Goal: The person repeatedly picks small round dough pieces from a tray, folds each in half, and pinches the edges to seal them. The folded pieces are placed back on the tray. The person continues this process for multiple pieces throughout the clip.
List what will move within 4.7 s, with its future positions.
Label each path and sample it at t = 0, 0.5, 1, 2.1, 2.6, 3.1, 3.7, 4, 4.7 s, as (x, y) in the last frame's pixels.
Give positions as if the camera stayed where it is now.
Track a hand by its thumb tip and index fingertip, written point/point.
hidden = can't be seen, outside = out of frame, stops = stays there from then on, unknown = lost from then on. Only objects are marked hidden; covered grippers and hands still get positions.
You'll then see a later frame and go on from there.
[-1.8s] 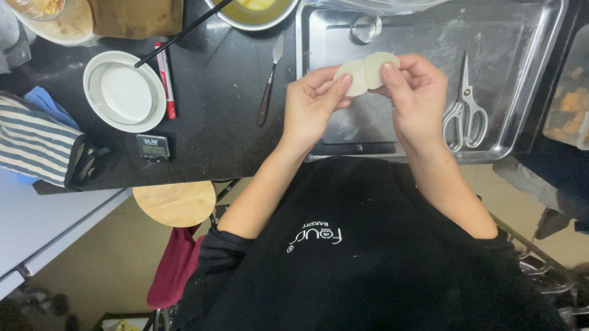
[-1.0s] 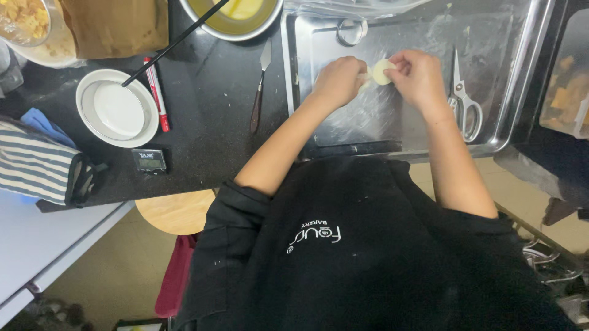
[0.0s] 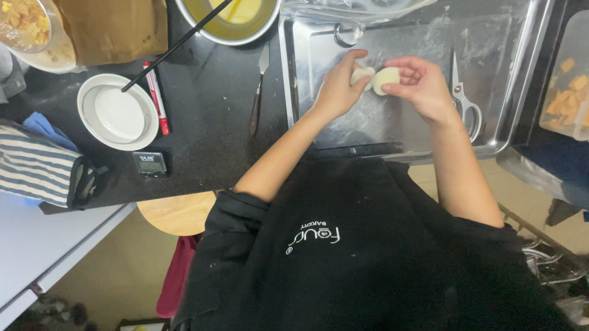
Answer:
small stack of dough rounds: (386, 80) (369, 86) (370, 80) (341, 102) (383, 65) hidden hidden hidden hidden
small stack of dough rounds: hidden hidden hidden hidden (328, 99) (328, 99) (327, 100) (351, 91) (386, 91)
left hand: (371, 75)/(367, 50) (366, 79)/(375, 70) (339, 65)/(363, 58) (296, 56)/(344, 36) outside outside (325, 79)/(325, 66) (349, 99)/(352, 88) (373, 106)/(376, 96)
right hand: (384, 86)/(384, 64) (373, 89)/(379, 79) (372, 87)/(379, 78) (355, 98)/(351, 95) (392, 64)/(390, 55) (391, 38)/(394, 26) (320, 103)/(326, 92) (363, 95)/(372, 84) (389, 109)/(393, 98)

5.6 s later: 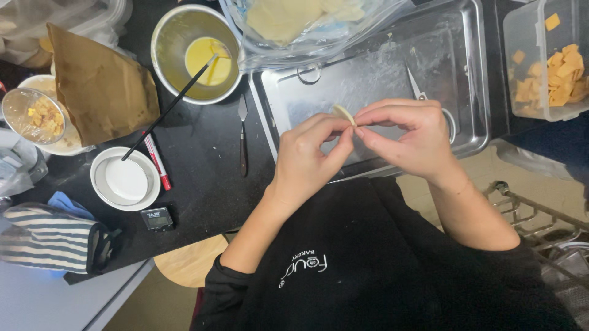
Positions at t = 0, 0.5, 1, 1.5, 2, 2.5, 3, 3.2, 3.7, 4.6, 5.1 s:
small stack of dough rounds: (345, 115) (347, 118) (351, 124) (349, 128) (350, 124) (349, 121) (350, 124) (350, 124) (347, 124) (338, 118) (340, 116)
left hand: (351, 131)/(348, 123) (353, 134)/(353, 127) (340, 141)/(337, 138) (347, 144)/(344, 140) (357, 144)/(353, 139) (356, 143)/(351, 137) (356, 146)/(351, 141) (358, 147)/(353, 143) (353, 146)/(347, 142) (343, 133)/(337, 128) (347, 135)/(343, 131)
right hand: (361, 128)/(360, 118) (359, 131)/(360, 119) (369, 99)/(367, 98) (367, 144)/(367, 133) (372, 136)/(369, 127) (368, 135)/(366, 126) (370, 139)/(368, 129) (370, 138)/(369, 129) (368, 138)/(364, 130) (355, 127)/(350, 118) (358, 117)/(357, 113)

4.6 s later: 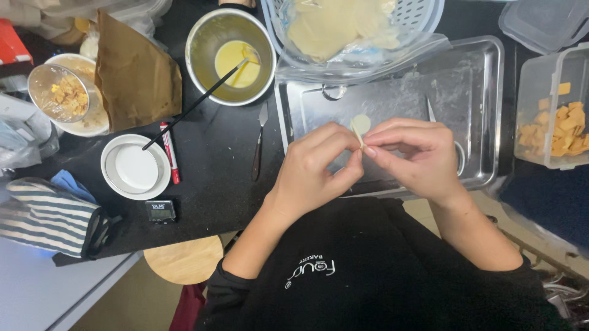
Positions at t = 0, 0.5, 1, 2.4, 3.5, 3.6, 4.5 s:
left hand: (360, 153)/(355, 147) (363, 155)/(360, 150) (368, 163)/(365, 151) (366, 161)/(367, 153) (367, 164)/(366, 155) stops
right hand: (370, 148)/(367, 139) (375, 138)/(375, 135) (375, 136)/(380, 132) (378, 154)/(378, 145) (379, 158)/(377, 149) stops

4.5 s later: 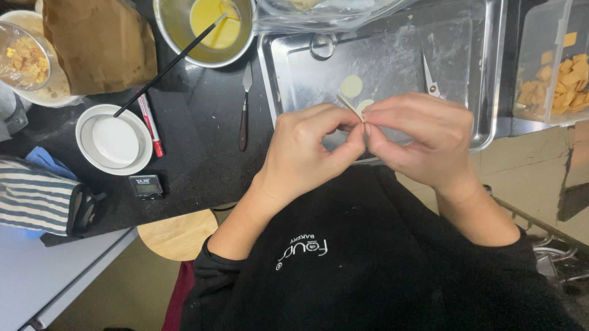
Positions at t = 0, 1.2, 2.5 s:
small stack of dough rounds: (351, 108) (329, 94) (348, 107)
pale round dough piece: hidden (388, 75) (354, 106)
left hand: (361, 131)/(356, 123) (327, 87)/(323, 91) (342, 94)/(342, 88)
right hand: (368, 121)/(371, 115) (395, 74)/(394, 75) (342, 105)/(345, 100)

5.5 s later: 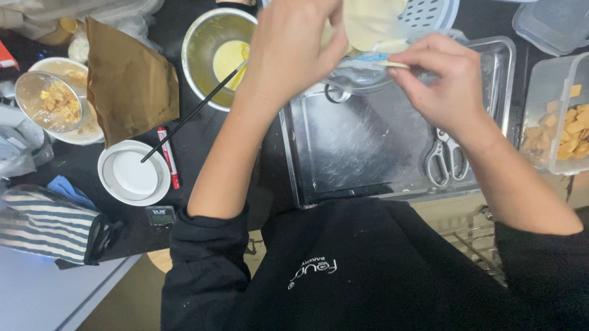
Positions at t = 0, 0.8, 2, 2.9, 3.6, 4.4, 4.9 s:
small stack of dough rounds: (394, 64) (401, 137) (389, 150) (406, 133) (384, 138) (373, 147) (364, 157)
left hand: (345, 54)/(327, 48) (394, 161)/(396, 146) (383, 176)/(382, 162) (402, 163)/(402, 149) (371, 157)/(374, 144) (365, 165)/(368, 153) (368, 178)/(370, 169)
right hand: (396, 73)/(398, 63) (404, 159)/(412, 148) (396, 168)/(396, 159) (410, 151)/(415, 144) (385, 153)/(395, 137) (384, 165)/(388, 157) (381, 168)/(380, 160)

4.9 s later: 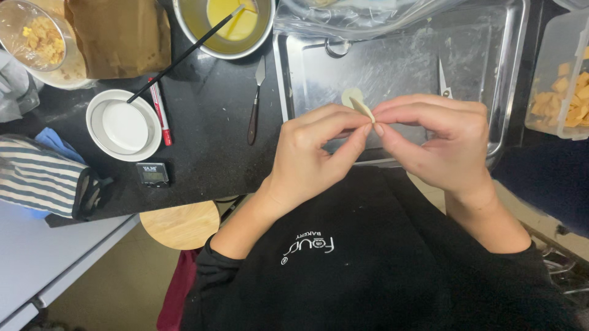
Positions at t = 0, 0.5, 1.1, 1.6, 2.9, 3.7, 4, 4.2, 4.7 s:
small stack of dough rounds: (363, 109) (365, 115) (363, 117) (365, 114) (358, 105) (332, 101) (331, 99) (334, 99) (351, 97)
left hand: (366, 130)/(368, 120) (368, 135)/(372, 125) (369, 139)/(367, 128) (370, 137)/(370, 125) (356, 105)/(364, 99) (330, 101)/(338, 96) (326, 99)/(334, 95) (325, 100)/(335, 94) (346, 108)/(353, 97)
right hand: (379, 122)/(379, 113) (381, 126)/(380, 118) (379, 127)/(380, 120) (374, 122)/(373, 109) (381, 95)/(380, 93) (351, 94)/(355, 85) (356, 88)/(355, 80) (362, 83)/(363, 72) (357, 111)/(360, 100)

